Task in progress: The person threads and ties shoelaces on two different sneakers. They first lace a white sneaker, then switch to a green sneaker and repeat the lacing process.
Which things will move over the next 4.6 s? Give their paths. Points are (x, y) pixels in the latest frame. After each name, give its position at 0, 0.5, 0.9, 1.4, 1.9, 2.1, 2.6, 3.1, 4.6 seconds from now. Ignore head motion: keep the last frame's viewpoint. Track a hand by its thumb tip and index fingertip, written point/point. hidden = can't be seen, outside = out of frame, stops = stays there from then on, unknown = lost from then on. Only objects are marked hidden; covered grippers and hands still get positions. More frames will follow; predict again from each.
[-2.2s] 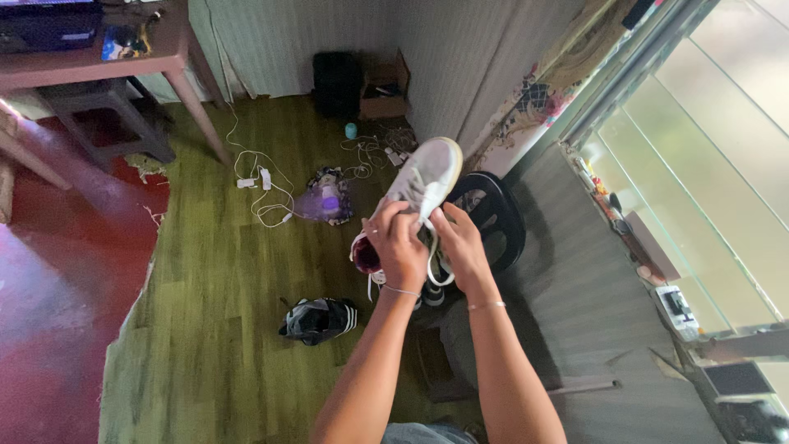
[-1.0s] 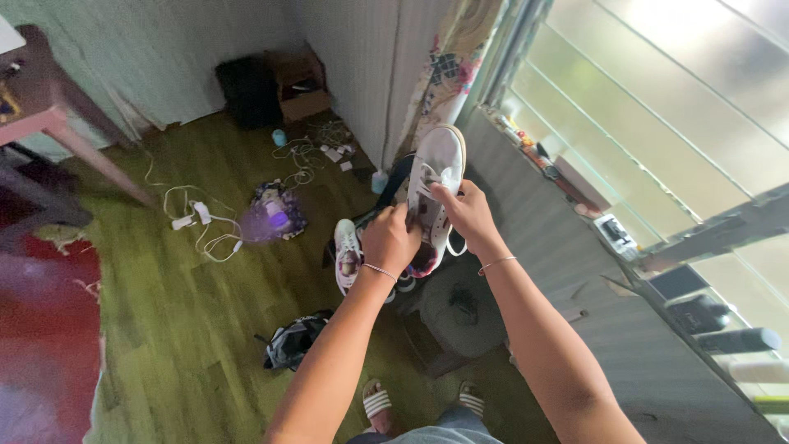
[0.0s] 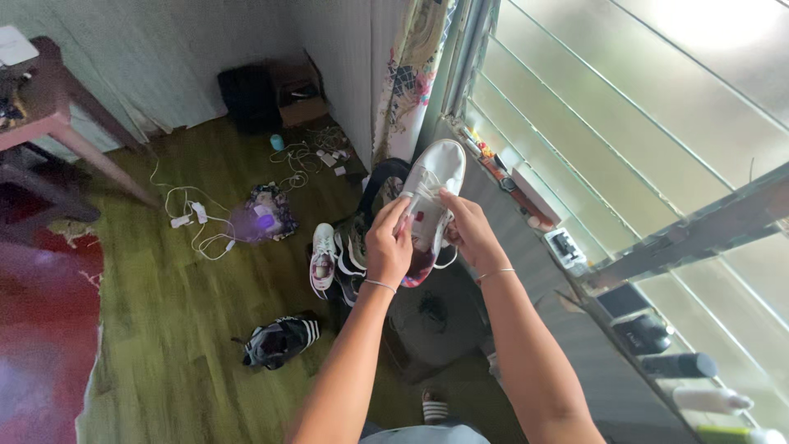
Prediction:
white sneaker with floral lining: (427, 207) (437, 212) (445, 210) (454, 203) (453, 201) (455, 198) (449, 209) (440, 229) (394, 194)
white shoelace: (427, 190) (462, 210) (444, 192) (444, 196) (444, 197) (442, 196) (437, 205) (444, 240) (442, 219)
left hand: (409, 215)/(406, 197) (417, 214)/(411, 202) (427, 217)/(421, 204) (427, 217)/(423, 210) (429, 220)/(425, 212) (435, 222)/(424, 211) (438, 222)/(432, 214) (417, 228)/(429, 219) (370, 205)/(369, 203)
right hand: (447, 191)/(437, 207) (496, 183)/(487, 184) (452, 190)/(451, 185) (445, 211)/(443, 207) (444, 218)/(444, 216) (444, 211)/(448, 207) (443, 209)/(438, 203) (433, 209)/(432, 204) (517, 244)/(520, 243)

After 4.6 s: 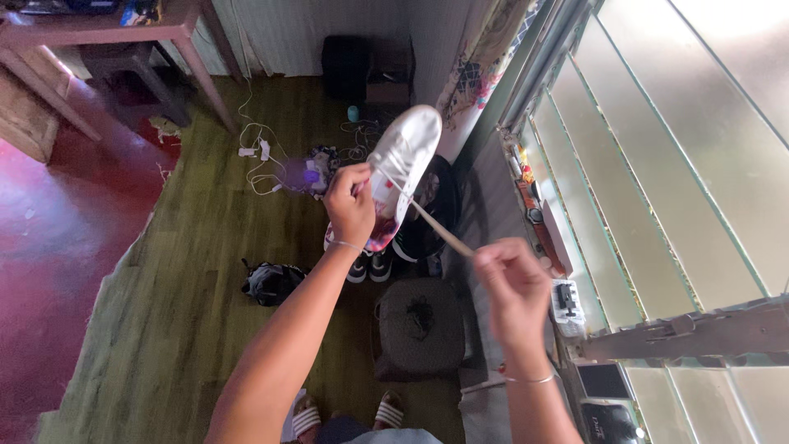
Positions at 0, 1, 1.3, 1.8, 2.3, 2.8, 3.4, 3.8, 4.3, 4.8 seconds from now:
white sneaker with floral lining: (394, 175) (401, 172) (393, 191) (417, 216) (398, 227) (389, 217) (415, 232) (401, 219) (385, 220) (394, 223)
white shoelace: (417, 207) (389, 169) (386, 181) (392, 198) (394, 216) (399, 203) (395, 225) (409, 218) (399, 217) (402, 221)
left hand: (368, 177)/(367, 174) (379, 190)/(370, 181) (345, 184)/(343, 167) (268, 158)/(275, 152) (299, 203)/(308, 201) (321, 211)/(343, 218) (365, 200)/(369, 198) (406, 227)/(408, 225) (405, 234)/(404, 236) (413, 241)/(415, 241)
right hand: (480, 259)/(483, 259) (403, 193)/(429, 171) (403, 206)/(420, 191) (423, 228)/(438, 217) (405, 235)/(419, 222) (398, 230)/(412, 217) (439, 231)/(444, 220) (427, 232)/(433, 227) (419, 235)/(418, 228) (419, 241)/(423, 228)

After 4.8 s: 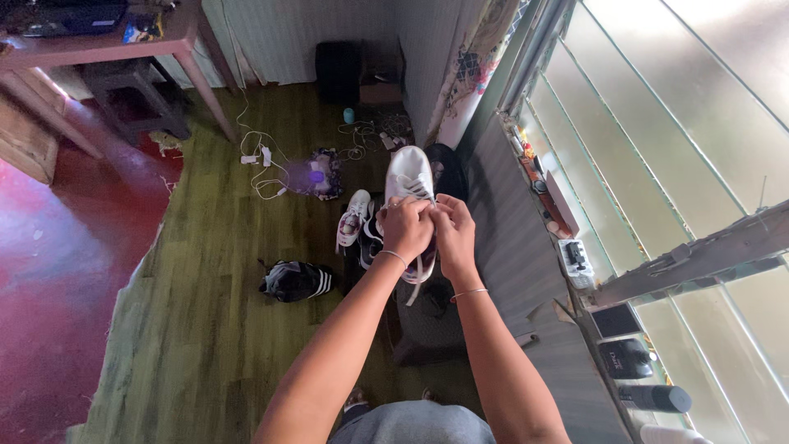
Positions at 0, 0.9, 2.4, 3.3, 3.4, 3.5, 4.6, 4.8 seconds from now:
white sneaker with floral lining: (411, 195) (415, 186) (456, 194) (455, 194) (454, 193) (455, 193) (439, 186) (439, 190)
white shoelace: (418, 192) (435, 196) (449, 189) (456, 179) (455, 179) (455, 178) (437, 178) (441, 180)
left hand: (430, 209)/(431, 210) (413, 209)/(415, 197) (428, 209)/(423, 210) (435, 241)/(438, 213) (431, 233)/(437, 217) (430, 230)/(435, 219) (421, 202)/(405, 190) (429, 224)/(411, 193)
right hand: (435, 208)/(437, 197) (490, 197)/(487, 197) (456, 203)/(455, 203) (464, 193)/(456, 202) (461, 190)/(457, 200) (461, 190)/(459, 201) (444, 193)/(435, 199) (448, 194)/(437, 197)

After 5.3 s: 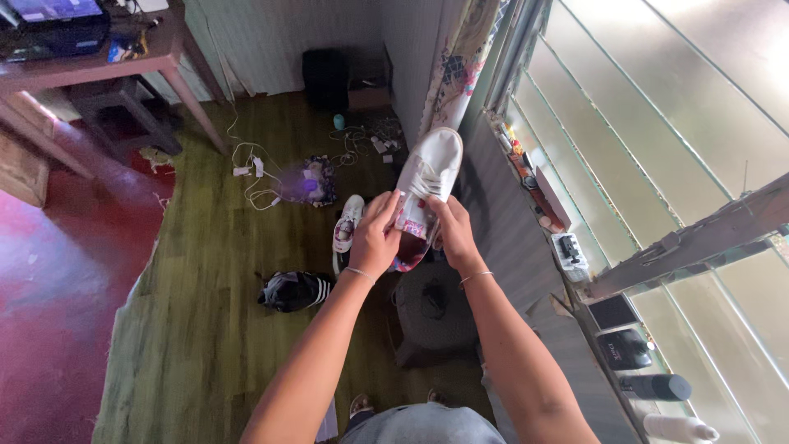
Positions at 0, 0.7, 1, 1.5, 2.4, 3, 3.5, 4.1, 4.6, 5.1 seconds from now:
white sneaker with floral lining: (424, 195) (396, 205) (387, 194) (355, 210) (322, 229) (308, 231) (301, 230) (286, 243) (296, 253) (293, 239)
white shoelace: (425, 183) (405, 198) (380, 188) (344, 207) (310, 225) (298, 230) (290, 230) (284, 236) (303, 255) (279, 230)
left hand: (397, 222)/(397, 188) (370, 221)/(371, 203) (365, 220)/(365, 202) (329, 237)/(326, 221) (300, 253)/(299, 241) (291, 259)/(287, 247) (289, 259)/(282, 247) (282, 258)/(278, 250) (285, 260)/(283, 250) (272, 251)/(267, 240)
right hand: (435, 199)/(424, 203) (446, 181)/(440, 170) (383, 200)/(385, 194) (341, 230)/(340, 223) (311, 251)/(310, 242) (298, 254)/(298, 247) (292, 250)/(290, 242) (282, 243)/(283, 235) (285, 225)/(287, 222) (297, 204)/(305, 205)

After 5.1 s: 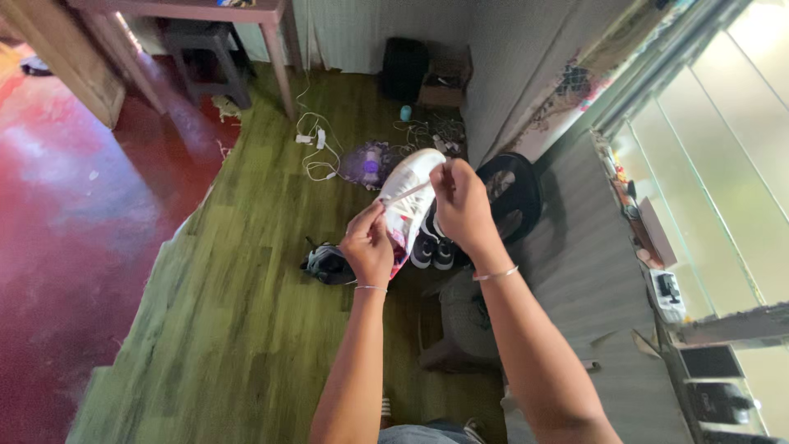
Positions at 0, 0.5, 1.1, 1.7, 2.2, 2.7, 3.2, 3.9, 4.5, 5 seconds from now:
white sneaker with floral lining: (404, 210) (407, 162) (449, 170) (477, 194) (473, 203) (444, 209) (429, 206) (422, 211) (420, 210) (439, 210)
white shoelace: (407, 196) (405, 155) (436, 168) (447, 193) (442, 197) (448, 197) (439, 196) (437, 203) (430, 201) (443, 204)
left hand: (381, 216)/(379, 204) (374, 192)/(371, 173) (389, 177)/(404, 181) (349, 158)/(347, 149) (369, 150)/(367, 144) (453, 200)/(454, 197) (450, 215)/(452, 214) (446, 225)/(445, 220) (445, 219)/(444, 219) (462, 228)/(455, 224)
right hand: (434, 174)/(439, 178) (427, 216)/(438, 203) (462, 199)/(473, 175) (489, 216)/(501, 200) (490, 216)/(501, 208) (470, 220)/(473, 213) (463, 219)/(462, 215) (456, 223)/(454, 218) (447, 228)/(448, 220) (462, 226)/(457, 228)

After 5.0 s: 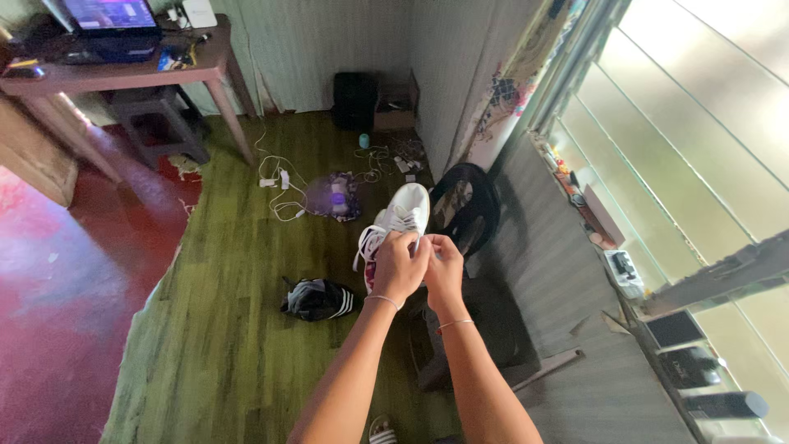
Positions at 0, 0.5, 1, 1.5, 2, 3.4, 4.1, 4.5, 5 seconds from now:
white sneaker with floral lining: (399, 228) (413, 225) (412, 218) (422, 213) (435, 209) (396, 227) (401, 233) (403, 228) (393, 223)
white shoelace: (402, 222) (418, 225) (433, 235) (433, 239) (434, 207) (413, 228) (417, 226) (391, 221) (384, 215)
left hand: (423, 241)/(417, 239) (419, 243)/(416, 233) (415, 239)/(406, 236) (420, 238)/(413, 235) (438, 239)/(429, 239) (369, 241)/(369, 226) (373, 235)/(371, 227) (375, 233)/(370, 225) (360, 240)/(364, 233)
right hand: (424, 239)/(420, 242) (446, 234)/(441, 238) (501, 237)/(490, 239) (448, 273)/(448, 260) (412, 262)/(440, 228) (457, 252)/(453, 248) (473, 213)/(465, 212) (395, 218)/(397, 212) (378, 239)/(381, 236)

